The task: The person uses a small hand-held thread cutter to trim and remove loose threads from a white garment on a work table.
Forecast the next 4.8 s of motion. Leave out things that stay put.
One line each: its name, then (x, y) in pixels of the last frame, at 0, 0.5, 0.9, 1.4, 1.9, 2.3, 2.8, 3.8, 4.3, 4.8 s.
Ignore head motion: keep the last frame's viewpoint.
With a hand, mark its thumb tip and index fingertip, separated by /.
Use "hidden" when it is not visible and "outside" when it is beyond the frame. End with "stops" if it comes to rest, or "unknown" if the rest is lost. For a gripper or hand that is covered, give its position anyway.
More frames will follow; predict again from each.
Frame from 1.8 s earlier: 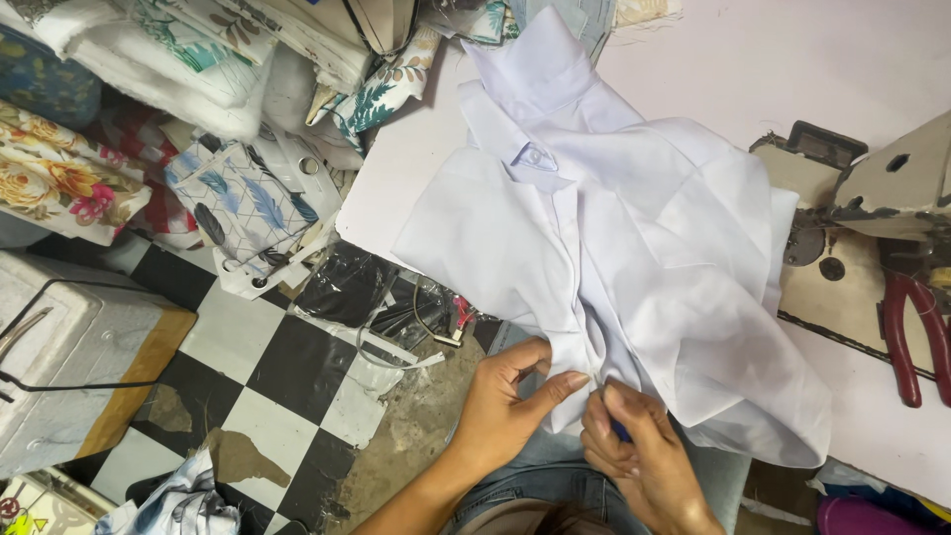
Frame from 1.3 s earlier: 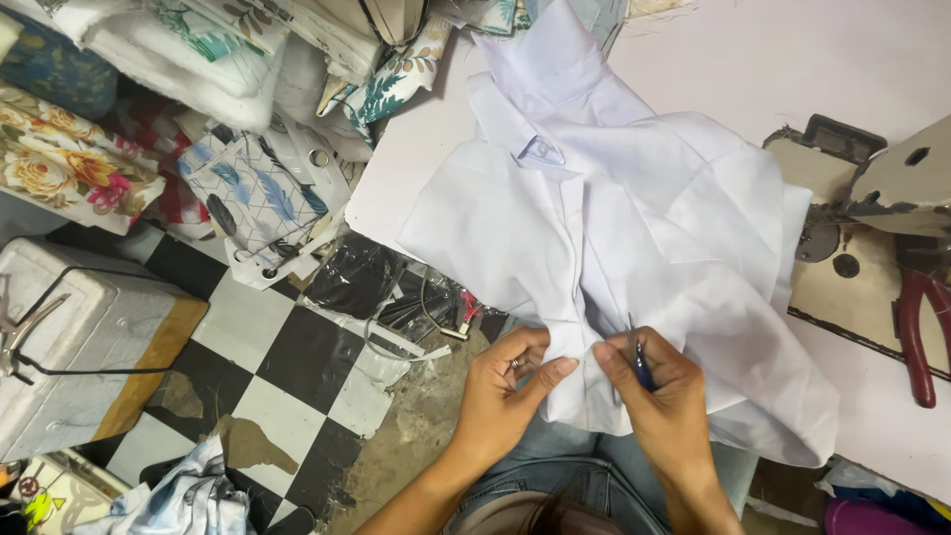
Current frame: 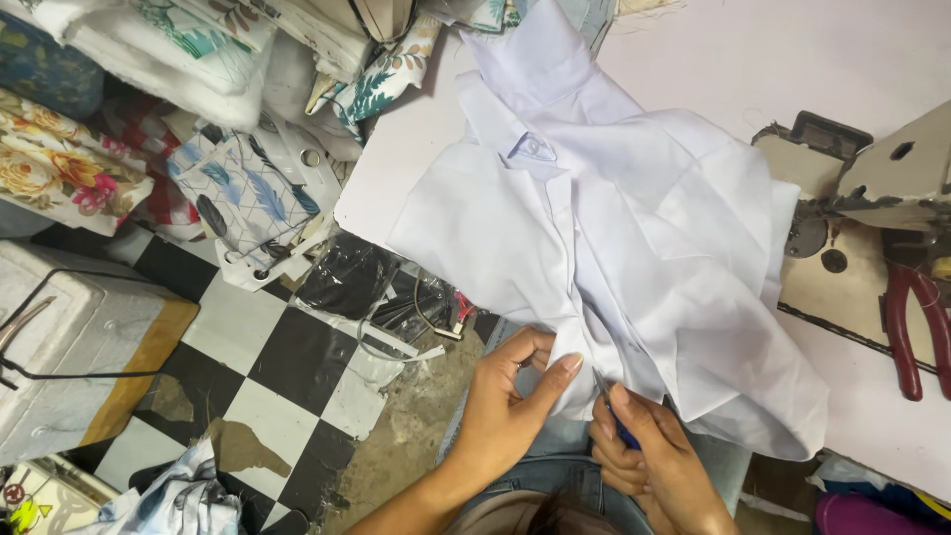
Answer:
white collared shirt: (612, 250) (603, 247) (601, 248) (600, 247) (599, 248) (597, 248) (596, 251) (586, 258) (497, 390) (521, 425)
blue-handled thread snips: (615, 416) (611, 409) (608, 402) (608, 407) (608, 408) (607, 410) (604, 406) (756, 324) hidden hidden
left hand: (575, 359)/(574, 366) (572, 359)/(571, 369) (575, 363)/(569, 371) (580, 357)/(570, 373) (578, 357)/(571, 371) (578, 359)/(565, 377) (576, 362)/(554, 384) (529, 375)/(503, 320) (580, 357)/(570, 355) (555, 359)/(569, 349)
right hand: (614, 385)/(611, 438) (612, 384)/(606, 433) (606, 384)/(616, 436) (609, 386)/(604, 433) (609, 387)/(603, 434) (606, 388)/(603, 434) (603, 389)/(613, 437) (728, 321)/(777, 344) unknown

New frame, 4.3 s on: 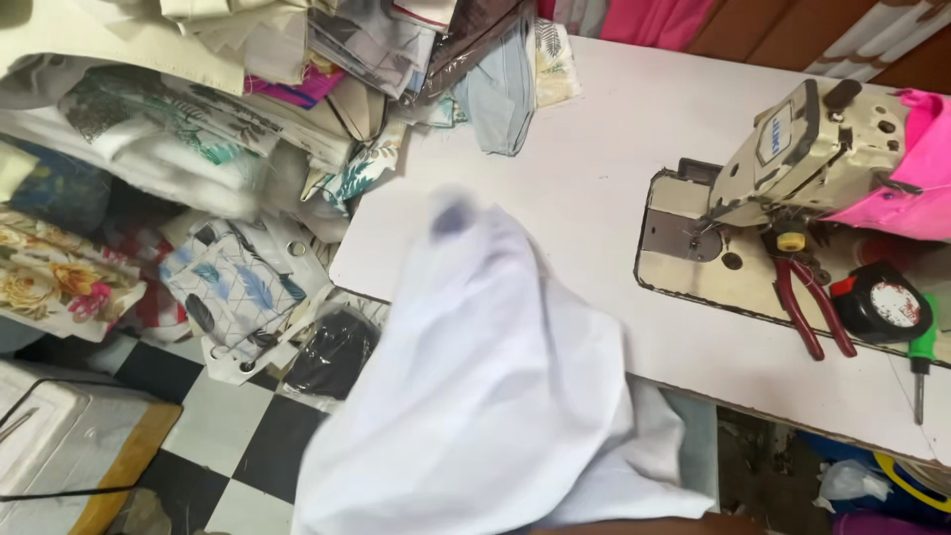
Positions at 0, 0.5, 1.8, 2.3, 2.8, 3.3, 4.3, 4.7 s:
white collared shirt: (483, 394) (502, 405) (685, 358) (688, 311) (680, 299) (663, 297) stops
blue-handled thread snips: hidden hidden (817, 413) (741, 334) (654, 346) (646, 346) (642, 347) (659, 350)
left hand: (545, 353)/(539, 357) (525, 357)/(537, 353) (496, 308)/(484, 261) (635, 283)/(617, 280) (614, 297)/(613, 310) (609, 311)/(604, 324) stops

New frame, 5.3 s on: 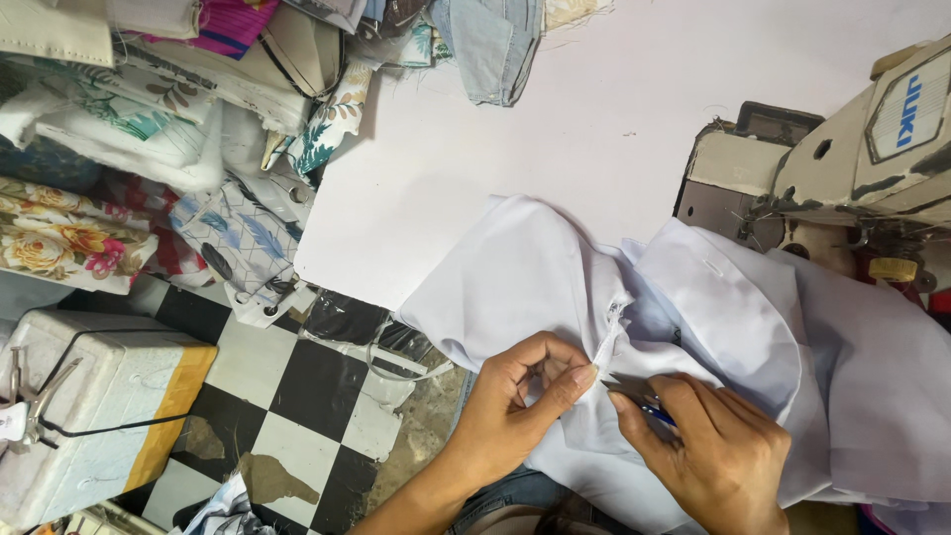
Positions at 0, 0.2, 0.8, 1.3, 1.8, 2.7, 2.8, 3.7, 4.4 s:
white collared shirt: (666, 345) (668, 344) (701, 347) (717, 351) (727, 355) (726, 360) (729, 362) (702, 354) (668, 358)
blue-handled thread snips: (643, 403) (642, 402) (685, 404) (692, 392) (718, 413) (729, 404) (744, 409) (771, 431) (685, 419)
left hand: (591, 373)/(587, 381) (594, 376)/(589, 385) (613, 376)/(613, 386) (631, 389)/(626, 402) (652, 387)/(651, 398) (656, 387)/(656, 397) (650, 387)/(654, 391) (623, 371)/(617, 385) (606, 385)/(599, 354)
right hand: (618, 391)/(655, 395) (617, 391)/(650, 395) (622, 386)/(639, 387) (650, 392)/(651, 401) (664, 390)/(668, 404) (687, 403)/(682, 414) (710, 412)/(701, 412) (732, 406)/(722, 421) (635, 395)/(642, 388)

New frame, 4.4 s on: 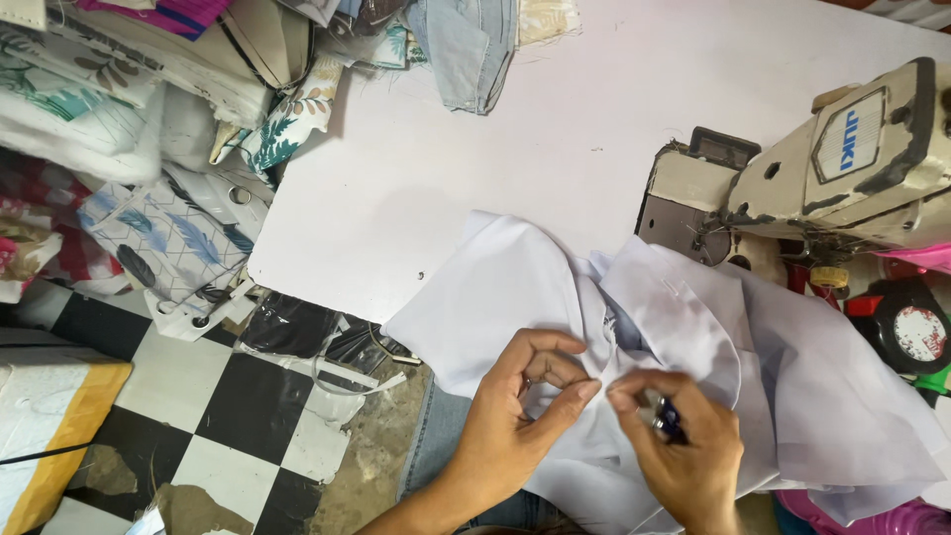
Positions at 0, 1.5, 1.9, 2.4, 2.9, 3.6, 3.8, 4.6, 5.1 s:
white collared shirt: (654, 357) (644, 358) (644, 359) (645, 362) (646, 363) (648, 363) (652, 364) (683, 372) (693, 375)
blue-handled thread snips: (664, 416) (649, 415) (646, 415) (645, 420) (640, 419) (645, 421) (658, 427) (659, 490) (659, 487)
left hand: (596, 386)/(586, 355) (590, 398)/(581, 354) (590, 400)/(582, 355) (592, 404)/(584, 358) (593, 407)/(580, 359) (596, 407)/(568, 371) (598, 408)/(566, 382) (631, 458)/(600, 425) (635, 457)/(604, 428)
right hand: (616, 395)/(623, 388) (621, 409)/(663, 415) (621, 413)/(661, 415) (615, 415)/(655, 415) (612, 418)/(641, 419) (614, 418)/(638, 426) (634, 419)/(644, 425) (637, 475)/(645, 495) (635, 474)/(646, 493)

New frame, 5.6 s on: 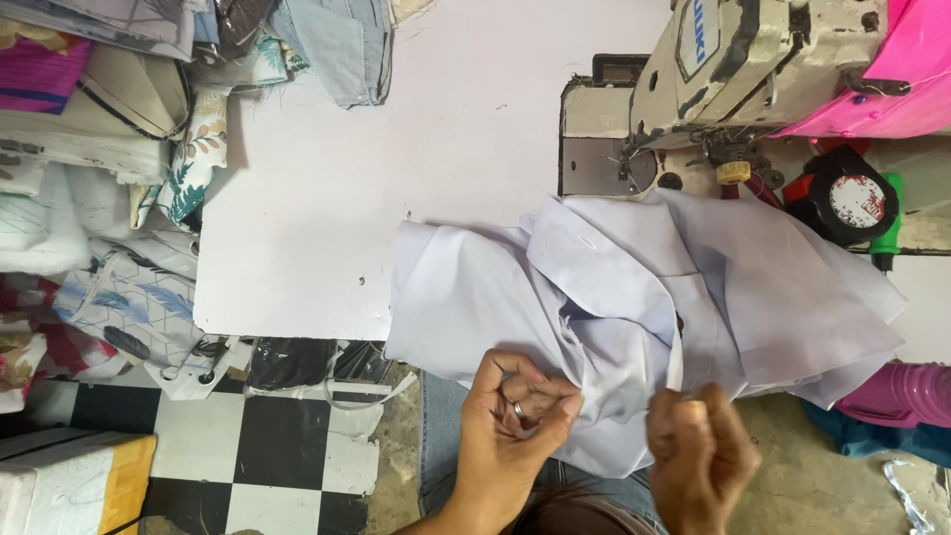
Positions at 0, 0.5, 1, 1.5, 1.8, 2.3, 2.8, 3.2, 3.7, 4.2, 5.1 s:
white collared shirt: (624, 312) (629, 314) (623, 313) (622, 329) (626, 332) (512, 279) (533, 259) (517, 221) (517, 187) (526, 174) (524, 183)
blue-handled thread snips: (623, 428) (622, 431) (653, 442) (630, 413) (682, 382) (713, 130) (662, 223) (693, 230) (667, 224) (607, 294) (632, 300)
left hand: (578, 405)/(543, 388) (576, 407)/(545, 391) (581, 416)/(558, 401) (553, 359)/(576, 321) (555, 376)/(554, 359) (356, 256)/(349, 241) (524, 270)/(509, 253) (506, 251)/(501, 262) (556, 232)/(554, 242) (544, 241)/(546, 257) (560, 266)/(562, 277)
right hand: (678, 407)/(675, 450) (596, 423)/(616, 442) (605, 406)/(621, 408) (595, 401)/(610, 401) (649, 387)/(644, 385) (617, 168)/(597, 128) (621, 236)/(636, 263) (638, 225)/(619, 225) (625, 221)/(614, 205) (577, 291)/(608, 285) (603, 296)/(627, 282)

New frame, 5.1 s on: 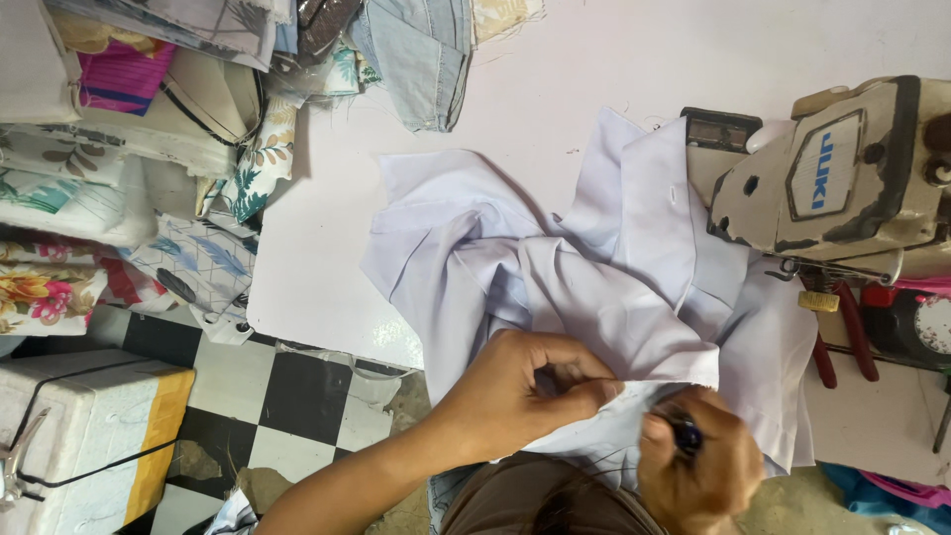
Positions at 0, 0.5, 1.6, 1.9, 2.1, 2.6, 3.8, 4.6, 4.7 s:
white collared shirt: (591, 293) (588, 296) (583, 307) (609, 303) (616, 323) (550, 324) (516, 329) stops
blue-handled thread snips: (682, 429) (676, 433) (704, 438) (722, 427) (674, 466) (556, 505) (557, 419) (582, 403) (582, 405)
left hand: (616, 393)/(615, 402) (612, 386)/(620, 391) (613, 391)/(619, 398) (596, 429)/(609, 399) (563, 306)/(557, 322) (513, 405)/(494, 362) (499, 426)/(491, 375) (508, 424)/(503, 373) (510, 423)/(504, 370)
right hand: (653, 422)/(680, 402) (618, 397)/(644, 378) (674, 431)/(669, 407) (678, 394)/(672, 387) (696, 412)/(652, 397) (539, 451)/(535, 446) (522, 410)/(576, 414) (548, 422)/(582, 387) (550, 421)/(583, 384)

